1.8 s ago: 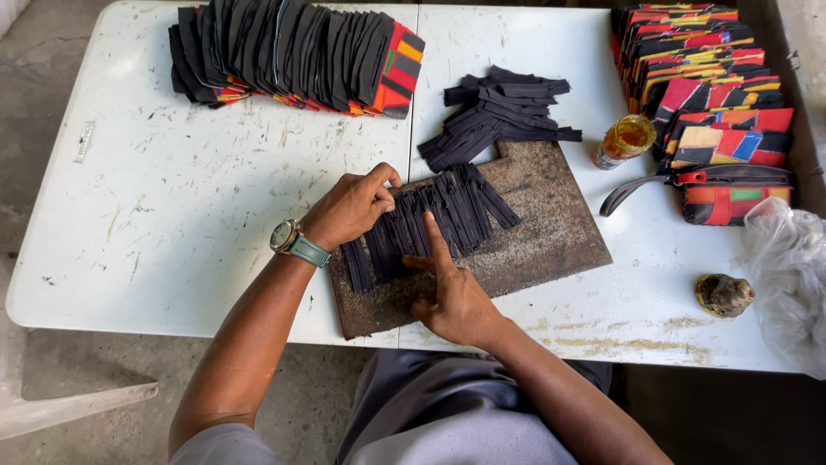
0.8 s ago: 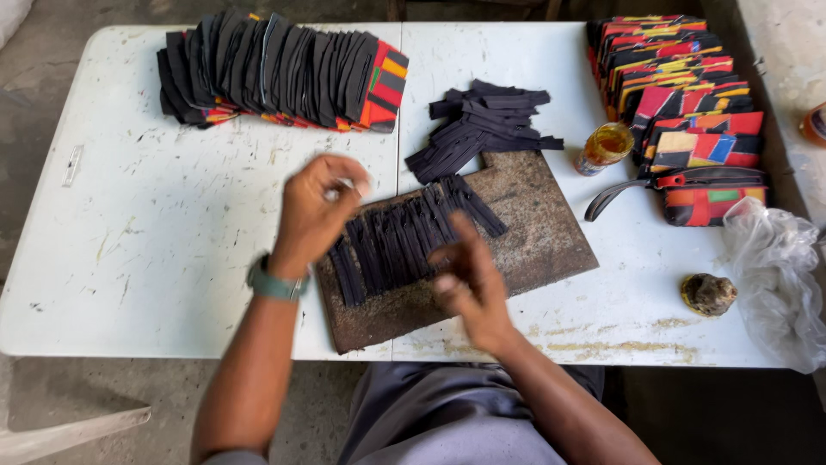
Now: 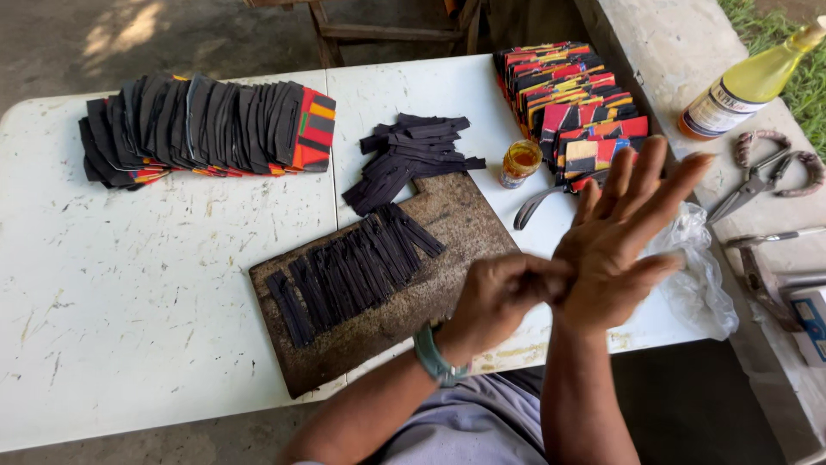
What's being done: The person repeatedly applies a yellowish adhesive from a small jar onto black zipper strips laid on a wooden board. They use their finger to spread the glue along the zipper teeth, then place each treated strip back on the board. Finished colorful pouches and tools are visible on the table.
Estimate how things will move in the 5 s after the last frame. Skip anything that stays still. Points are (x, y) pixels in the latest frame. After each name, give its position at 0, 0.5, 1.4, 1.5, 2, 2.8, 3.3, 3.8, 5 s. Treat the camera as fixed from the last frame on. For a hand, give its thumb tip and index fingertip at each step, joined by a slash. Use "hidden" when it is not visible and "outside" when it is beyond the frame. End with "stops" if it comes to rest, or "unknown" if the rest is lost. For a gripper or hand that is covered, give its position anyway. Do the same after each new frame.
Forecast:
left hand: (553, 289)/(565, 281) (592, 288)/(606, 279) (597, 295)/(604, 287) (570, 260)/(579, 254) (557, 273)/(566, 265) (623, 303)/(637, 290) (721, 355)/(803, 231) (620, 297)/(640, 277) (535, 246)/(531, 223)
right hand: (671, 270)/(689, 176) (720, 321)/(755, 227) (794, 321)/(743, 190) (690, 316)/(707, 202) (643, 274)/(697, 192) (799, 338)/outside (760, 370)/(776, 269) (725, 313)/(756, 234) (555, 258)/(656, 208)

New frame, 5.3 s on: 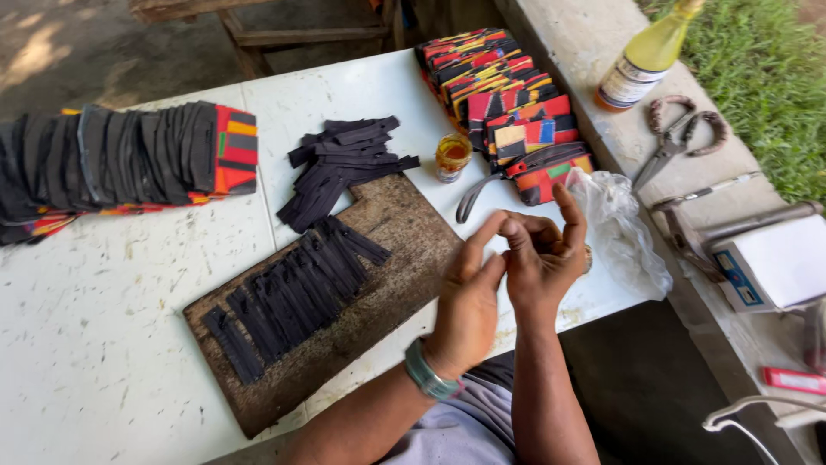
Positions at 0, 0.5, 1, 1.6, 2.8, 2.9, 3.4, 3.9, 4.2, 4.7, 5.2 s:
black zipper strip: hidden hidden hidden (395, 233) (438, 280) (439, 278) (437, 278) (433, 278) (433, 278) (435, 280) (443, 281)
left hand: (487, 255)/(494, 215) (409, 161)/(403, 140) (359, 138)/(353, 149) (390, 227)/(395, 225) (434, 285)/(432, 277) (435, 284)/(431, 277) (433, 285)/(431, 278) (413, 293)/(408, 274) (413, 293)/(406, 275) (414, 280)/(401, 270) (454, 269)/(454, 262)
right hand: (507, 220)/(556, 187) (614, 206)/(649, 176) (552, 226)/(573, 191) (477, 152)/(450, 149) (483, 321)/(482, 239) (480, 329)/(481, 250) (475, 330)/(470, 259) (467, 350)/(453, 272) (458, 359)/(434, 286) (478, 320)/(457, 281) (506, 293)/(476, 249)

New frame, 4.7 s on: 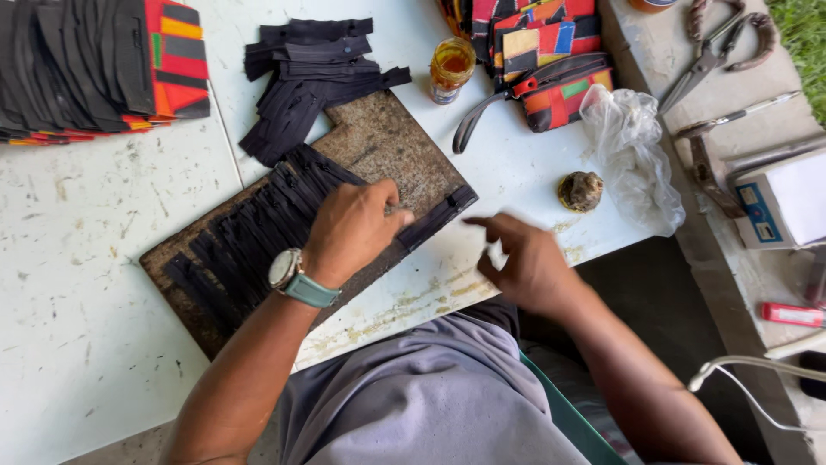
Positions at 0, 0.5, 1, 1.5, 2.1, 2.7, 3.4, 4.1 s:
black zipper strip: (435, 218) (443, 218) (440, 219) (445, 219) (451, 222) (472, 177) (436, 218) (438, 208)
left hand: (412, 219)/(396, 207) (455, 205)/(455, 196) (449, 193)/(455, 193) (451, 194)/(447, 194) (459, 195)/(464, 183) (429, 169)/(420, 146) (414, 230)/(391, 209) (418, 225)/(398, 204)
right hand: (483, 264)/(461, 220) (513, 232)/(483, 182) (517, 231)/(479, 195) (518, 212)/(549, 145) (484, 224)/(552, 136) (494, 193)/(536, 128) (474, 199)/(512, 138) (482, 56)/(451, 44)

